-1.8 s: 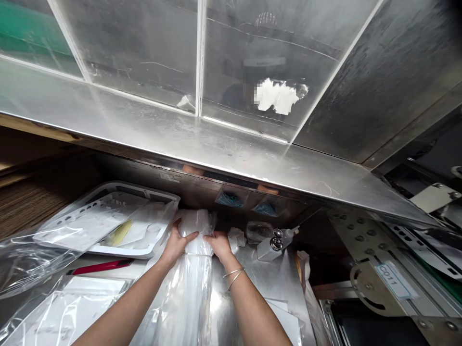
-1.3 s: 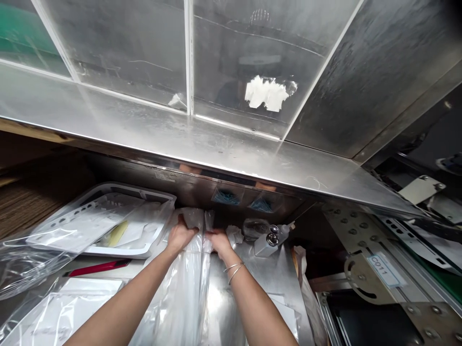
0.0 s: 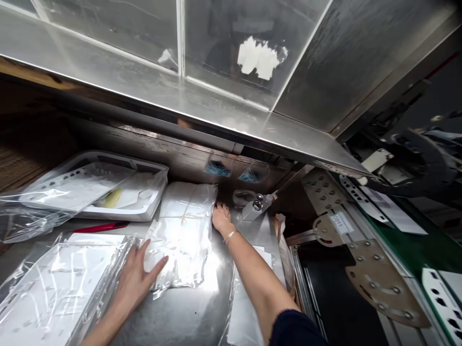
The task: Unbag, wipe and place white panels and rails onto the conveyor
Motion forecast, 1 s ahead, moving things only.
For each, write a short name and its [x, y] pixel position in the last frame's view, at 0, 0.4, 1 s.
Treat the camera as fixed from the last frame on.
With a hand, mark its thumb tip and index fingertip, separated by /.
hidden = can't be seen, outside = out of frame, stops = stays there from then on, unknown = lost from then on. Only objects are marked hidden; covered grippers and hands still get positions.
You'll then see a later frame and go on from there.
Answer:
bundle of clear plastic bags: [182, 235] [182, 234] [183, 226]
left hand: [168, 255]/[154, 239] [164, 240]/[158, 237] [171, 270]/[183, 242]
right hand: [213, 211]/[214, 205] [210, 239]/[199, 249] [198, 229]/[193, 236]

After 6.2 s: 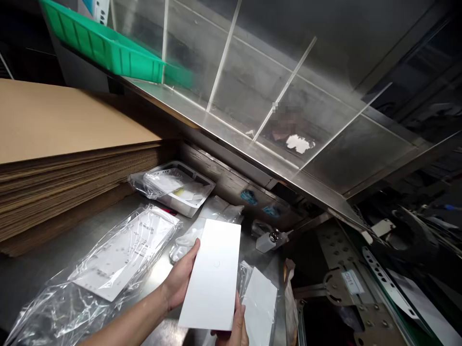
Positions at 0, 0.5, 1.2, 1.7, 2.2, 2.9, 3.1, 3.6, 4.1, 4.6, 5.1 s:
white panel with slotted edge: [213, 274] [215, 276] [205, 281] [202, 280] [199, 281] [193, 276] [143, 239] [128, 254] [188, 251] [212, 255] [202, 260]
left hand: [205, 241]/[227, 252] [206, 241]/[224, 252] [195, 247]/[214, 257] [193, 245]/[212, 255] [194, 246]/[210, 253] [182, 242]/[200, 248] [117, 222]/[144, 218] [109, 232]/[129, 223] [184, 224]/[191, 234] [211, 224]/[222, 236] [197, 225]/[206, 232]
right hand: [242, 307]/[234, 293] [250, 292]/[246, 309] [288, 279]/[296, 277] [274, 280]/[273, 275] [261, 281]/[259, 278] [245, 272]/[239, 281] [234, 255]/[231, 256] [199, 242]/[198, 241] unknown

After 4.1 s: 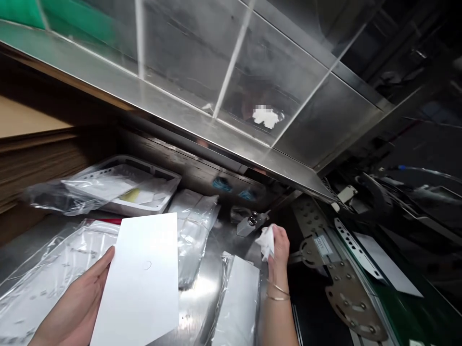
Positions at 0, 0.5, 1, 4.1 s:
white panel with slotted edge: [142, 277] [175, 274] [160, 285] [115, 314]
white wiping cloth: hidden [254, 226] [249, 225] [189, 220]
left hand: [125, 246]/[147, 251] [168, 236]/[189, 243] [145, 244]/[166, 245] [103, 281]/[151, 275]

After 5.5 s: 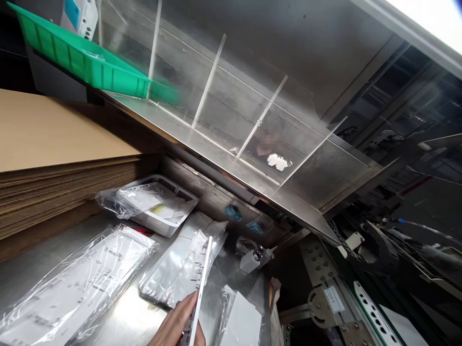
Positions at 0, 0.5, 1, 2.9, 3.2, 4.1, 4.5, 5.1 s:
white panel with slotted edge: hidden [185, 301] [169, 308] [164, 336] [166, 333] [143, 337] outside [119, 345]

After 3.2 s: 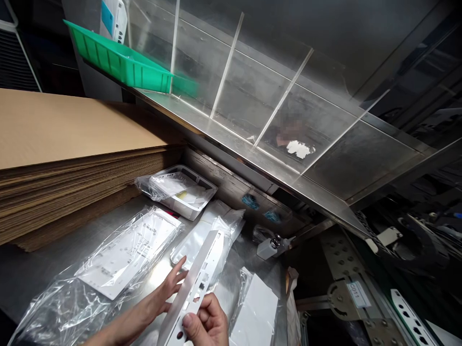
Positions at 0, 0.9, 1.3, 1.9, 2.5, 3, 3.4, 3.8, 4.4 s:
white panel with slotted edge: [193, 290] [177, 290] [183, 299] [159, 294] [162, 302] [163, 302] [140, 314] [135, 304] [175, 282]
left hand: [171, 279]/[185, 262] [156, 329]/[162, 271] [157, 335]/[167, 278] [139, 320]/[144, 272] [141, 338]/[150, 275] [143, 339]/[154, 275] [122, 331]/[135, 283] [109, 327]/[132, 294] [166, 287]/[171, 271]
right hand: [190, 312]/[190, 314] [195, 254]/[204, 236] [210, 245]/[215, 234] [217, 243]/[217, 240] [199, 252]/[202, 239] [199, 254]/[200, 241] [215, 241]/[210, 245] [202, 273]/[202, 271] [223, 257]/[224, 258]

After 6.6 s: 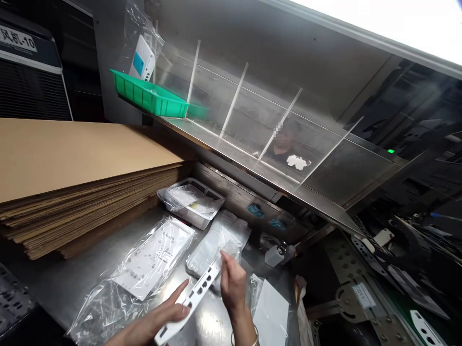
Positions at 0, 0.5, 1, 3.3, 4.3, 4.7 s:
white panel with slotted edge: [191, 298] [201, 286] [246, 316] [280, 327] stops
white panel with slotted edge: hidden hidden hidden outside [214, 287] [212, 284]
left hand: [183, 303]/[189, 283] [182, 287]/[203, 285] unknown
right hand: [225, 264]/[220, 253] [191, 284]/[182, 275] [255, 310]/[262, 286] outside [246, 272]/[239, 269] [236, 287]/[228, 285]

